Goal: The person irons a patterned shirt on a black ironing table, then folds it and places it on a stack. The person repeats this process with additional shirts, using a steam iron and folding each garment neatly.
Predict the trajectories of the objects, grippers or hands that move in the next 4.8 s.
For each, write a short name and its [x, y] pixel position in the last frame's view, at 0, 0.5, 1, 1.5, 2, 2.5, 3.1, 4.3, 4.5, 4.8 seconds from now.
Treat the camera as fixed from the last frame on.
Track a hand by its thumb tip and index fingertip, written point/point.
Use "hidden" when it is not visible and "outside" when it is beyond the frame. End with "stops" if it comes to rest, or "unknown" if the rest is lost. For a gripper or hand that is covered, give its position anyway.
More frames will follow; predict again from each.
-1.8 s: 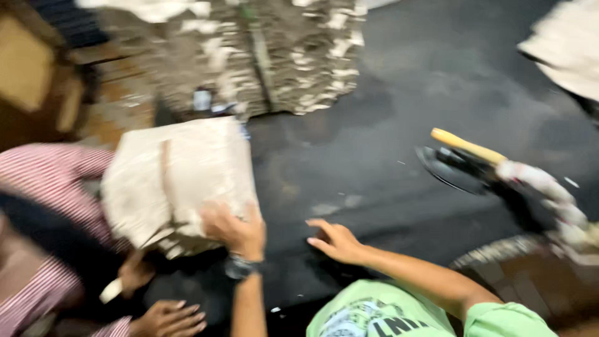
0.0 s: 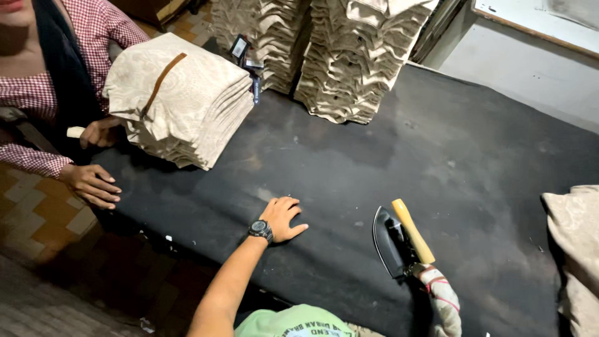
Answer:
beige paisley long-sleeved shirt: [577, 253] [513, 274] [359, 162] [315, 164] [308, 160] [320, 172] [291, 178] [301, 233] [305, 231] [316, 219]
black steam iron with wooden handle: [401, 241] [401, 241] [401, 241] [388, 217] [444, 206] [446, 230] stops
left hand: [305, 226]/[298, 210] [322, 222]/[322, 221] [274, 122]/[288, 126] [270, 143]/[267, 132] [255, 141]/[246, 128] [254, 139]/[252, 137] [239, 218]/[247, 222] [200, 241]/[189, 238] [252, 220]/[248, 208] [268, 192]/[274, 183]
right hand: [569, 286]/[584, 298] outside unknown

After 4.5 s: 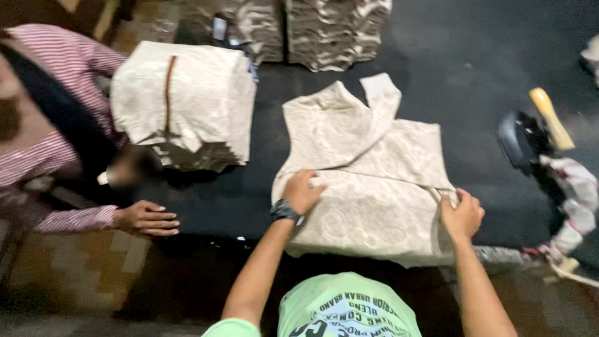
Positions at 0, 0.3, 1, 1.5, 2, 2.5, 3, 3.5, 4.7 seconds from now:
beige paisley long-sleeved shirt: [365, 178] [365, 164] [377, 170] [363, 172] [350, 160] [349, 155] [354, 161] [353, 159] [369, 173]
left hand: [323, 185]/[313, 175] [323, 154]/[324, 143] [299, 138]/[295, 132] [298, 156]/[285, 145] [263, 114]/[258, 104] [303, 97]/[298, 96] [293, 96]/[289, 95] [283, 108]/[276, 103] [279, 223]/[277, 228]
right hand: [446, 197]/[458, 193] [434, 168]/[445, 168] [438, 119]/[448, 119] [426, 123]/[432, 114] [401, 123]/[406, 114] [426, 80]/[426, 84] [407, 93]/[413, 95] [430, 176]/[445, 168] [483, 226]/[486, 230]

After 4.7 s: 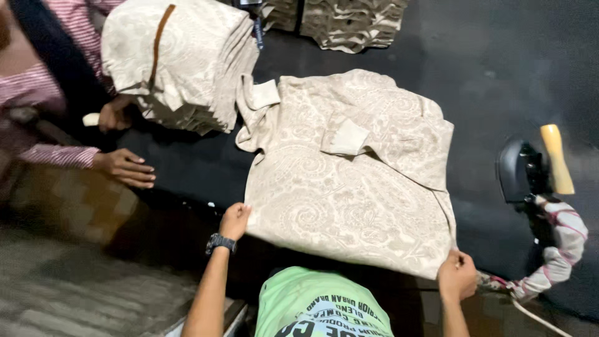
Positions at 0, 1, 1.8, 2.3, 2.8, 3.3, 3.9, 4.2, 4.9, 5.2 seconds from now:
beige paisley long-sleeved shirt: [351, 173] [333, 165] [338, 167] [337, 171] [350, 171] [350, 174] [333, 167] [346, 164] [346, 157] [351, 167]
left hand: [250, 206]/[249, 210] [276, 138]/[268, 142] [279, 154]/[252, 136] [261, 147]/[254, 151] [272, 147]/[257, 147] [274, 146]/[264, 148] [295, 155]/[299, 144] [293, 159]/[296, 150] [294, 149]/[295, 148] [264, 123]/[261, 107]
right hand: [454, 250]/[457, 255] [415, 138]/[414, 129] [433, 136]/[443, 133] [436, 136]/[443, 133] [406, 192]/[413, 186] [441, 231]/[428, 206] [341, 148]/[350, 146] [338, 147]/[346, 147] [330, 151]/[335, 150] [333, 153]/[337, 153]

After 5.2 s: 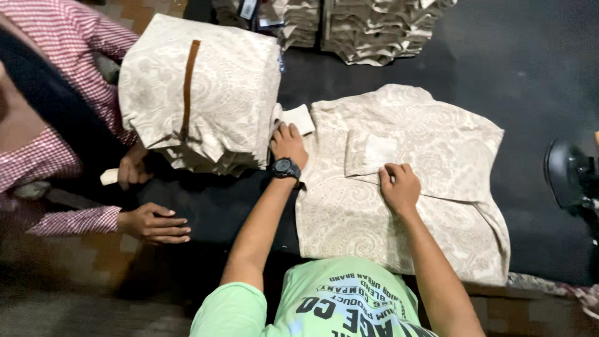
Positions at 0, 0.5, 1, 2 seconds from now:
beige paisley long-sleeved shirt: [402, 183] [401, 184] [404, 188] [390, 185]
left hand: [297, 143]/[292, 126] [293, 92]/[288, 94] [314, 44]/[321, 28] [303, 135]/[310, 128]
right hand: [382, 170]/[385, 169] [379, 171]/[383, 171] [387, 172]/[390, 171] [426, 162]/[418, 167]

